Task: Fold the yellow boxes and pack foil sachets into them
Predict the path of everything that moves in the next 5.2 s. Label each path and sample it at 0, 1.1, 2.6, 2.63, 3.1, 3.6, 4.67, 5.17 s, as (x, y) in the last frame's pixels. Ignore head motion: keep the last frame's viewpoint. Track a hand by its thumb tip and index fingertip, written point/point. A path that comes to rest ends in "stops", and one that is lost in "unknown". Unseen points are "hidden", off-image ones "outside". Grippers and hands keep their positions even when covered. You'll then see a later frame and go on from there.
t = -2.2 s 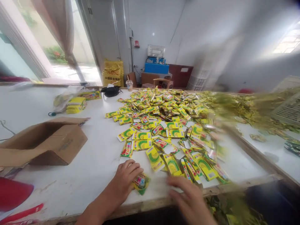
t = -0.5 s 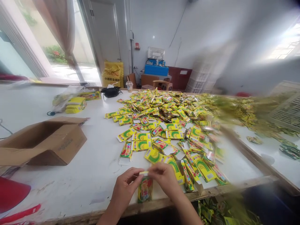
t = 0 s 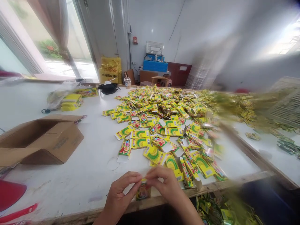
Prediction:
yellow sachet box: (124, 148) (122, 166) (132, 186) (132, 187) (133, 191) hidden hidden hidden
yellow sachet box: (154, 154) (154, 154) (154, 154) (154, 154) (154, 154) (160, 154) (137, 185) (136, 189)
left hand: (138, 185)/(142, 180) (117, 174)/(122, 157) (130, 174)/(133, 169) (130, 175)/(133, 170) (129, 189)/(134, 181) (154, 160)/(159, 152) (133, 172)/(133, 168) (132, 188)/(135, 181)
right hand: (147, 182)/(146, 179) (177, 196)/(172, 185) (136, 172)/(134, 170) (136, 173)/(134, 171) (139, 184)/(135, 182) (220, 204)/(215, 194) (141, 169)/(141, 168) (138, 184)/(138, 180)

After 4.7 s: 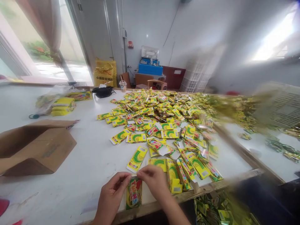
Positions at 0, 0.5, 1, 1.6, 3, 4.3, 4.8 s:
yellow sachet box: (137, 159) (137, 159) (139, 162) (140, 192) (147, 189) (148, 190) (151, 190)
left hand: (131, 178)/(130, 174) (129, 195)/(132, 187) (136, 171)/(137, 162) (135, 184)/(136, 180) (142, 182)/(146, 175) (143, 186)/(146, 175) (147, 189)/(151, 182)
right hand: (138, 175)/(138, 174) (136, 191)/(136, 187) unknown

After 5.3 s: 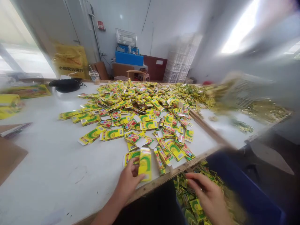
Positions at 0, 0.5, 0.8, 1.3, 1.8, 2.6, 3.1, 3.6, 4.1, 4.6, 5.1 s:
yellow sachet box: (145, 164) (93, 194) (86, 193) (91, 188) (94, 190) (114, 180) (108, 186) (102, 194) (101, 202) stops
left hand: (146, 173)/(141, 161) (83, 180)/(98, 174) (79, 177)/(88, 177) (88, 178)/(97, 176) (86, 180)/(100, 176) (109, 184)/(98, 172) unknown

